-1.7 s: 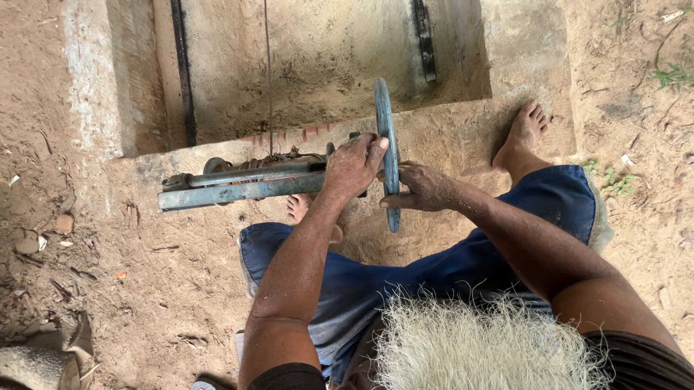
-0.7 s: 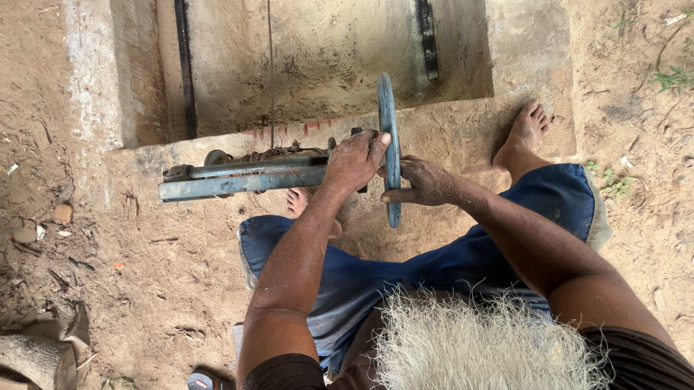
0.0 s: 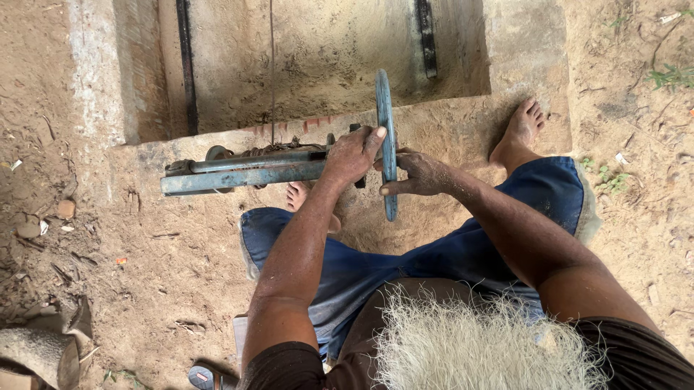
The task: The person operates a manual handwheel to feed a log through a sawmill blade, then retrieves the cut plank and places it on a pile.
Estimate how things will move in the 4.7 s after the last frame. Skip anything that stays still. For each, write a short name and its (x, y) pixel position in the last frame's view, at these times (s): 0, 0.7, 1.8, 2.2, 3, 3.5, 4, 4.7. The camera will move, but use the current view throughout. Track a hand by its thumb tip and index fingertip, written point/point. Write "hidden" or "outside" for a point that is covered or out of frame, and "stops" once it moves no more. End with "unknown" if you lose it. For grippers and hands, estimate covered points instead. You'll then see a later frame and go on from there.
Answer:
left hand: (382, 132)/(377, 143) (385, 135)/(384, 137) (380, 140)/(375, 150) (379, 142)/(376, 151) (379, 144)/(376, 147) (381, 129)/(376, 126) (392, 142)/(380, 136) (357, 129)/(353, 127)
right hand: (383, 195)/(381, 169) (388, 191)/(384, 170) (386, 195)/(383, 170) (386, 195)/(381, 170) (386, 194)/(382, 170) (394, 226)/(382, 200) (414, 173)/(413, 166) (389, 206)/(396, 198)

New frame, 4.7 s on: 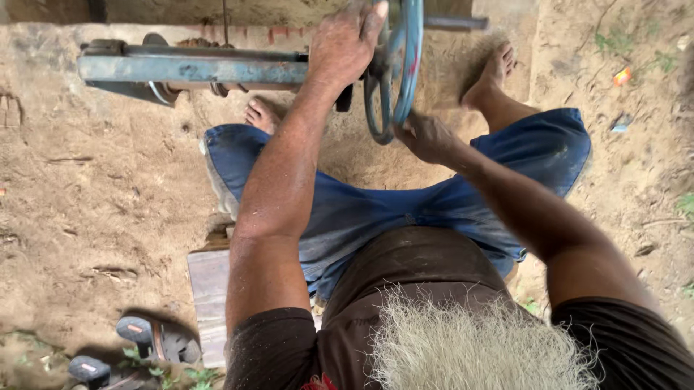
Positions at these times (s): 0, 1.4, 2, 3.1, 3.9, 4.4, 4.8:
left hand: (375, 18)/(362, 21) (406, 13)/(387, 4) (402, 7)/(382, 1) (409, 13)/(390, 11) (411, 26)/(392, 24) (412, 30)/(391, 31) (418, 42)/(396, 48)
right hand: (393, 123)/(397, 116) (361, 68)/(359, 66) outside (429, 83)/(436, 56) (376, 102)/(370, 102) (379, 64)/(377, 61) (385, 50)/(386, 46)

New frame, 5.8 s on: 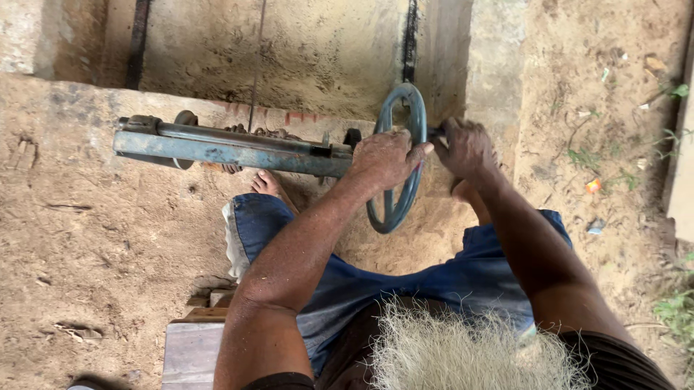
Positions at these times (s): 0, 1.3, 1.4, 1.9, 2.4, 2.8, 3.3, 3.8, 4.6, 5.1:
right hand: (429, 140)/(441, 135) (388, 135)/(390, 135) (397, 125)/(401, 124) (429, 136)/(440, 130) (397, 222)/(399, 218) (380, 164)/(380, 158) (416, 118)/(420, 105) (431, 181)/(436, 182) (395, 132)/(396, 127) (437, 153)/(443, 150)

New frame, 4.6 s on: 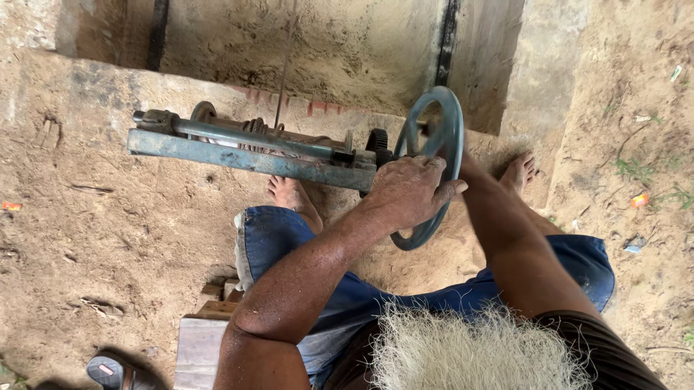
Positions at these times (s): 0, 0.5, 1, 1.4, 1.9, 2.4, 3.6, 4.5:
left hand: (462, 188)/(438, 171) (463, 194)/(439, 177) (458, 198)/(434, 181) (453, 188)/(428, 175) (463, 204)/(437, 184) (466, 203)/(440, 182) (462, 208)/(437, 185) (450, 197)/(428, 178)
right hand: (423, 134)/(424, 129) (470, 171)/(476, 166) (408, 198)/(398, 192) (432, 124)/(439, 116) (465, 207)/(461, 199) (398, 174)/(401, 173) (436, 229)/(425, 221) (442, 115)/(446, 103)

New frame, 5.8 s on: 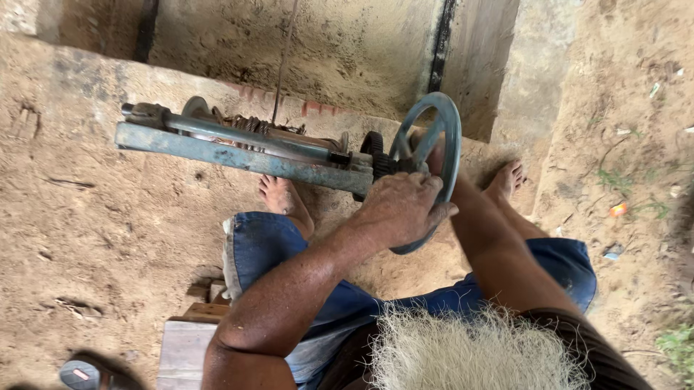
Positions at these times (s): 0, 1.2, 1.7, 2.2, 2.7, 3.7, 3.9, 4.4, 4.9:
left hand: (451, 213)/(427, 192) (459, 214)/(435, 190) (452, 211)/(431, 194) (460, 222)/(437, 199) (449, 204)/(424, 188) (463, 227)/(440, 202) (463, 228)/(442, 202) (452, 214)/(430, 199) (446, 210)/(425, 192)
right hand: (403, 152)/(408, 143) (399, 163)/(405, 159) (450, 124)/(457, 116) (416, 241)/(405, 234) (417, 138)/(419, 134) (418, 241)/(418, 238) (395, 218)/(394, 214) (413, 132)/(417, 122) (458, 145)/(468, 131)

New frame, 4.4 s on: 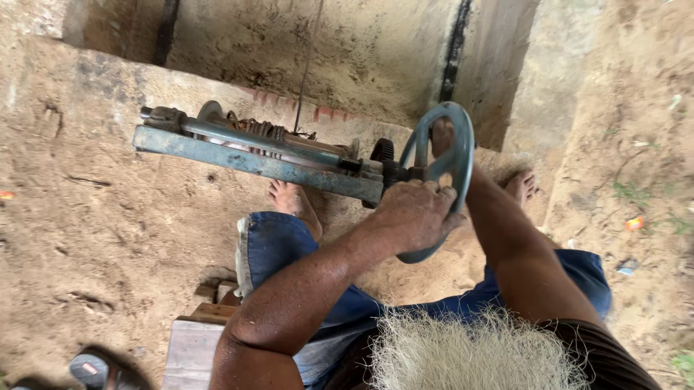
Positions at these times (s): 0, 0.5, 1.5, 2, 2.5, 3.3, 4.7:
left hand: (461, 222)/(439, 206) (455, 218)/(434, 199) (461, 229)/(441, 205) (461, 221)/(443, 205) (473, 240)/(453, 212) (476, 232)/(454, 202) (462, 228)/(446, 211)
right hand: (423, 137)/(428, 128) (469, 151)/(479, 138) (407, 173)/(407, 169) (466, 147)/(474, 137) (420, 241)/(412, 239) (476, 155)/(479, 149) (472, 193)/(477, 189)

